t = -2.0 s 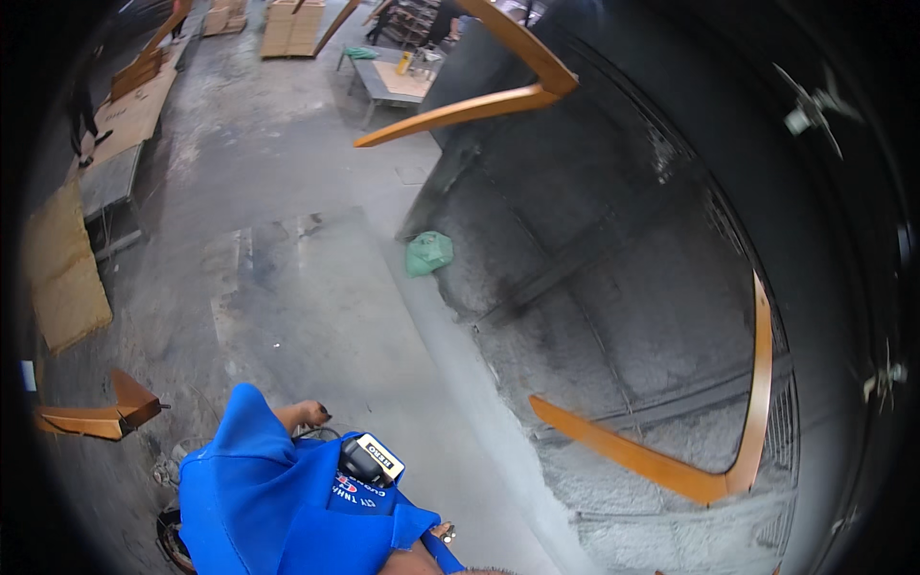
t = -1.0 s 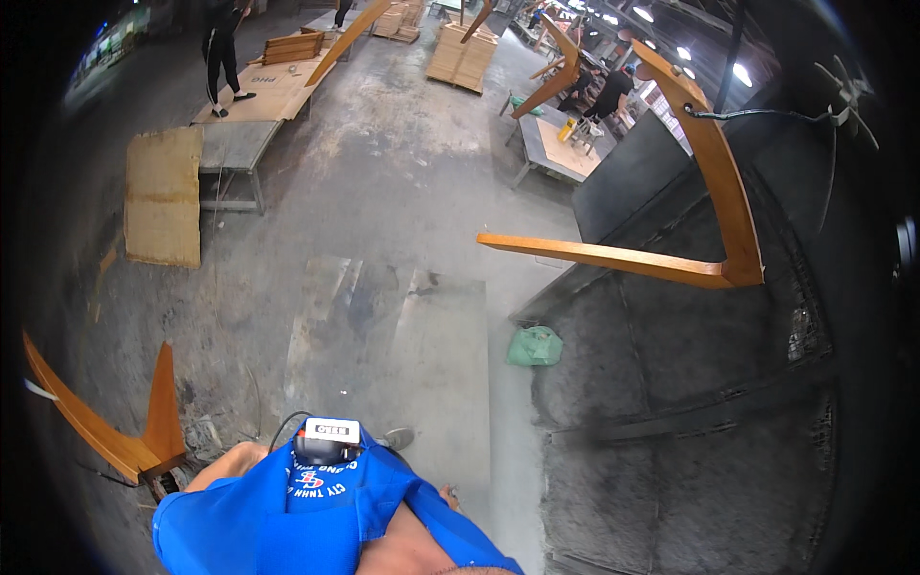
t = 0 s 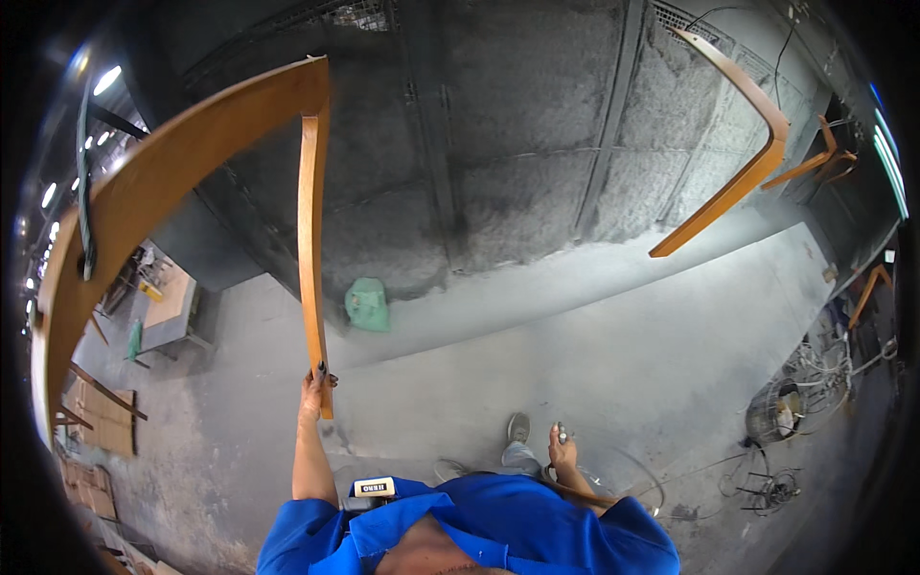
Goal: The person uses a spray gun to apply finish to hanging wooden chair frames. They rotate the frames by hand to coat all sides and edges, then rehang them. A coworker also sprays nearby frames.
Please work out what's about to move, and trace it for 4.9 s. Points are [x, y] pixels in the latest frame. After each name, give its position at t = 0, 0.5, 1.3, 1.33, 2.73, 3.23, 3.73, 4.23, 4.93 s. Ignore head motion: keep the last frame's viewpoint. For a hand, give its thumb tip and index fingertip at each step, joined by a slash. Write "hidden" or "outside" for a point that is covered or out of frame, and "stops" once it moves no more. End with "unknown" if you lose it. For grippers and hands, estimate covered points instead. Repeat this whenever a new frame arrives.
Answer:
metal spray gun with hose: [562, 434] [650, 384] [725, 346] [737, 339] [649, 401] [701, 229] [707, 147] [652, 54] [748, 101]
V-shaped wooden chair frame: [308, 95] [326, 151] [333, 209] [329, 205] [326, 165] [326, 165] [298, 158] [319, 143] [340, 128]
left hand: [322, 364]/[326, 366] [484, 400]/[474, 398] [551, 422]/[532, 414] [548, 422]/[528, 413] [392, 451]/[401, 435] [408, 392]/[417, 382] [396, 231]/[404, 227] [438, 203]/[428, 197] [447, 207]/[423, 198]
right hand: [552, 426]/[557, 434] [646, 385]/[646, 365] [731, 389]/[714, 315] [749, 380]/[725, 303] [652, 418]/[635, 389] [719, 263]/[682, 203] [762, 154]/[697, 79] [718, 38]/outside [778, 94]/[749, 62]

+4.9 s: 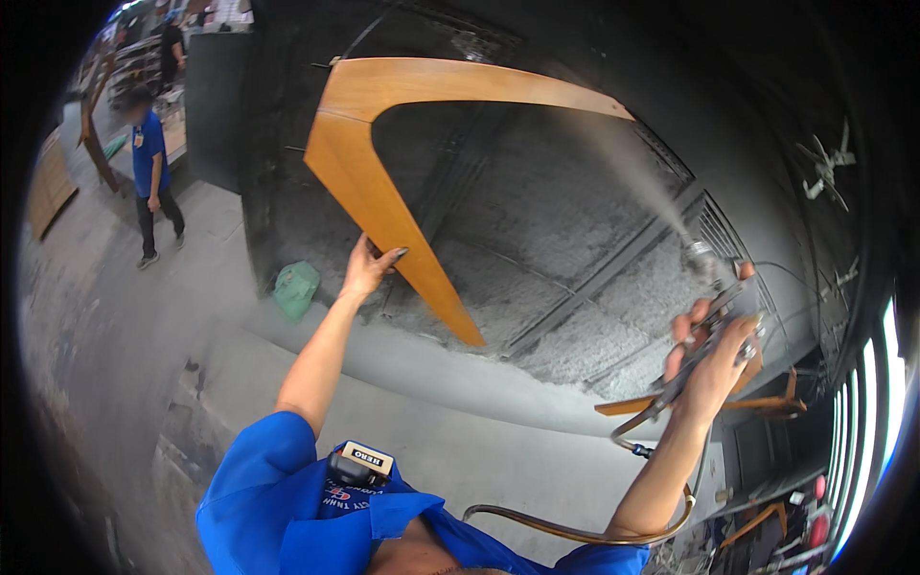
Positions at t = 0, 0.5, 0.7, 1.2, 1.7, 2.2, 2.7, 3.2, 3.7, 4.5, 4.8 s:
metal spray gun with hose: [719, 309] [673, 297] [723, 330] [629, 407] [593, 436] [517, 474] outside [487, 539] outside outside outside
V-shaped wooden chair frame: [346, 115] [361, 113] [382, 106] [392, 123] [380, 136] [385, 147] [416, 157] [419, 142] [422, 135] [454, 158] [448, 140]
left hand: [397, 249]/[385, 228] [396, 254]/[380, 231] [395, 250]/[379, 229] [405, 255]/[386, 236] [286, 147]/[281, 130] [336, 162]/[335, 145] [357, 163]/[358, 152] [257, 111]/[246, 90] [257, 108]/[265, 97] [399, 143]/[409, 130] [401, 130]/[408, 121]
right hand: [754, 314]/[746, 274] [709, 313]/[691, 263] [754, 331]/[744, 301] [661, 443]/[638, 363] [618, 445]/[600, 414] outside/[530, 408] outside outside/[503, 488] outside/[506, 570] outside/[499, 563] outside

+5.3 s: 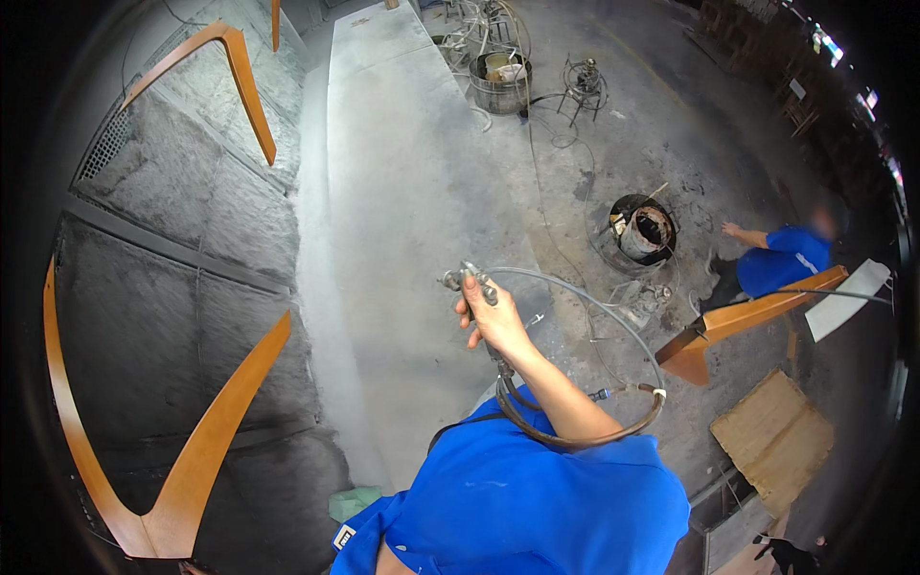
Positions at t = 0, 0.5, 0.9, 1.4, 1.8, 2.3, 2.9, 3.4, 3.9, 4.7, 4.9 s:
metal spray gun with hose: [474, 285] [445, 320] [473, 288] [495, 273] [500, 278] [478, 288] [502, 246] [185, 84] hidden hidden hidden
V-shaped wooden chair frame: [151, 533] [148, 497] [143, 480] [124, 446] [128, 441] [134, 424] [146, 376] [118, 380] [116, 356] [123, 340] [134, 338]
left hand: [181, 562]/[180, 559] [183, 526]/[198, 525] [188, 503]/[202, 494] [174, 431]/[182, 415] [173, 410]/[188, 408] [177, 405]/[178, 389] [199, 358]/[192, 348] [165, 372]/[166, 357] [143, 354]/[143, 347] [151, 319]/[153, 318] [158, 314]/[169, 315]
right hand: [463, 276]/[457, 290] [433, 322]/[434, 314] [461, 283]/[457, 291] [485, 264]/[479, 272] [486, 270]/[483, 276] [467, 290]/[465, 289] [496, 238]/[489, 250] [206, 128]/[167, 79] unknown

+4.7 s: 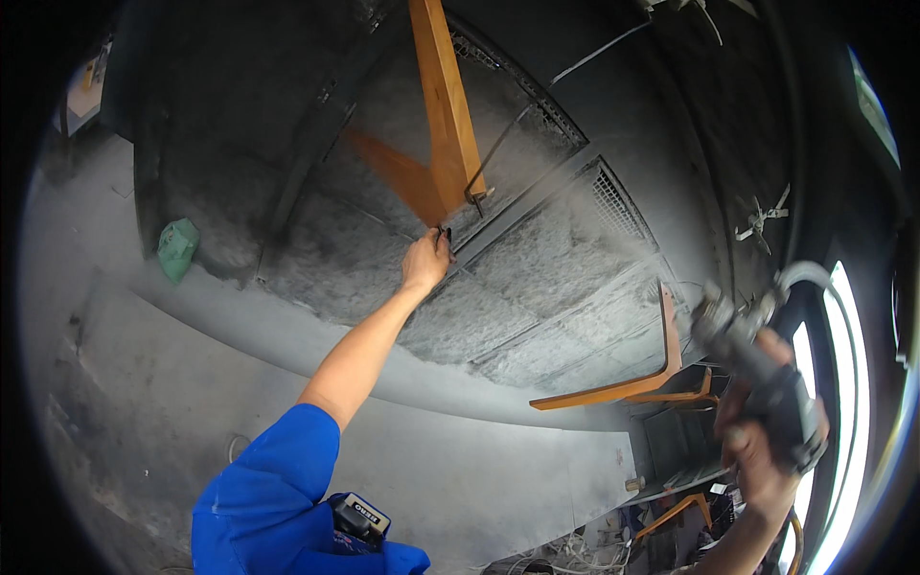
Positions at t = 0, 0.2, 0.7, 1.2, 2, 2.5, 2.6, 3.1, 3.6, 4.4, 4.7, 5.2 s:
metal spray gun with hose: [759, 374] [815, 278] [516, 428] [452, 476] [472, 499] [462, 496] [454, 491] [475, 489] [505, 506] [550, 537] [489, 519] [512, 522]
V-shaped wooden chair frame: [448, 190] [442, 210] [397, 206] [467, 219] [552, 240] [528, 232] [524, 229] [560, 247] [580, 297] [569, 297] [579, 311] [596, 281]
left hand: [445, 236]/[443, 236] [444, 255]/[435, 262] [401, 307]/[380, 305] [445, 278]/[411, 266] [506, 301]/[492, 297] [525, 228]/[529, 201] [525, 202]/[543, 183] [568, 214]/[582, 203] [612, 255]/[641, 234] [588, 263]/[603, 263] [592, 285]/[602, 287] [603, 319]/[610, 317]
right hand: [711, 436]/[749, 338] [784, 334]/[789, 269] [510, 429]/[514, 402] [460, 475]/[430, 470] [484, 510]/[468, 483] [483, 508]/[461, 484] [475, 497]/[451, 475] [490, 502]/[466, 472] [522, 523]/[504, 492] [568, 565]/[553, 517] [512, 525]/[481, 508] [538, 527]/[513, 519]

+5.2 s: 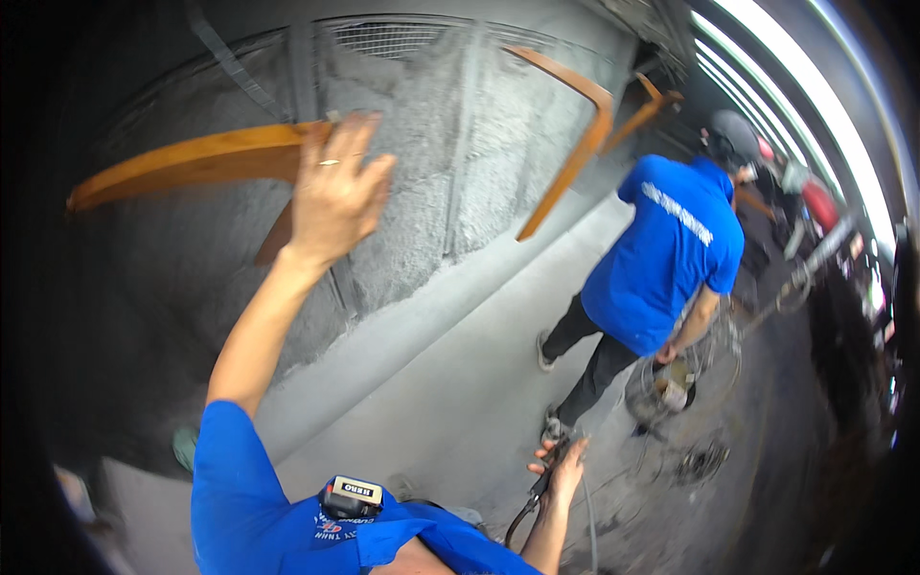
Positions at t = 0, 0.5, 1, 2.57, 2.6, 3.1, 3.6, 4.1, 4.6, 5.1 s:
metal spray gun with hose: [555, 448] [574, 416] [519, 351] [551, 352] [540, 367] [594, 338] [609, 342] [516, 427] [592, 337] [499, 397]
V-shaped wooden chair frame: [305, 158] [269, 172] [336, 230] [427, 137] [430, 134] [474, 133] [475, 146] [443, 134] [503, 154] [510, 152]
wire hanging hook: hidden hidden hidden hidden hidden [82, 107] [88, 107] [108, 103] [99, 124] [108, 114]
left hand: [379, 175]/[382, 164] [355, 180]/[355, 163] unknown
right hand: [585, 438]/[556, 438] [594, 399]/[571, 406] [540, 332]/[512, 339] [597, 367]/[536, 326] [588, 382]/[516, 340] [637, 357]/[592, 316] [643, 362]/[611, 324] [589, 444]/[494, 396] [605, 372]/[583, 317] [502, 414]/[490, 384]

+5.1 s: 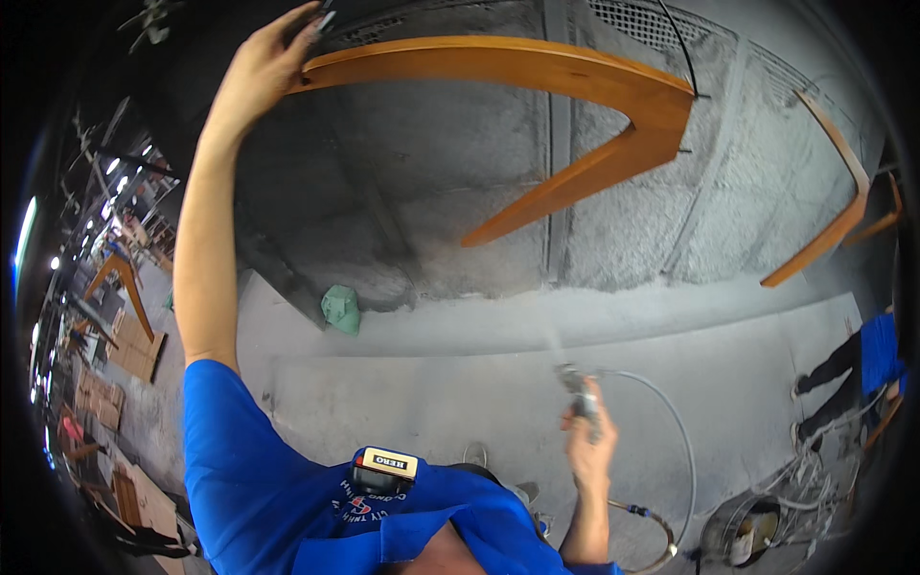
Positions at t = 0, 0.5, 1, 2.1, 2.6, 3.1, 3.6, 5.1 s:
metal spray gun with hose: [582, 398] [736, 446] [554, 416] [575, 441] [575, 436] [567, 426] [604, 418] [599, 467]
V-shaped wooden chair frame: [661, 115] [645, 107] [647, 109] [647, 109] [647, 109] [647, 109] [711, 111] [765, 130]
wire hanging hook: [322, 23] [322, 13] [338, 34] stops
left hand: [308, 30]/[311, 8] [304, 23]/[316, 7] [297, 188]/[303, 174] [447, 429]/[444, 434] [444, 423]/[445, 426] [382, 44]/[362, 12] [403, 16]/outside [430, 463]/[431, 471]
right hand: [569, 414]/[586, 382] [729, 490]/[756, 437] [550, 425]/[558, 400] [590, 434]/[575, 441] [581, 429]/[571, 439] [572, 423]/[563, 435] [611, 419]/[598, 421] [616, 457]/[594, 463]

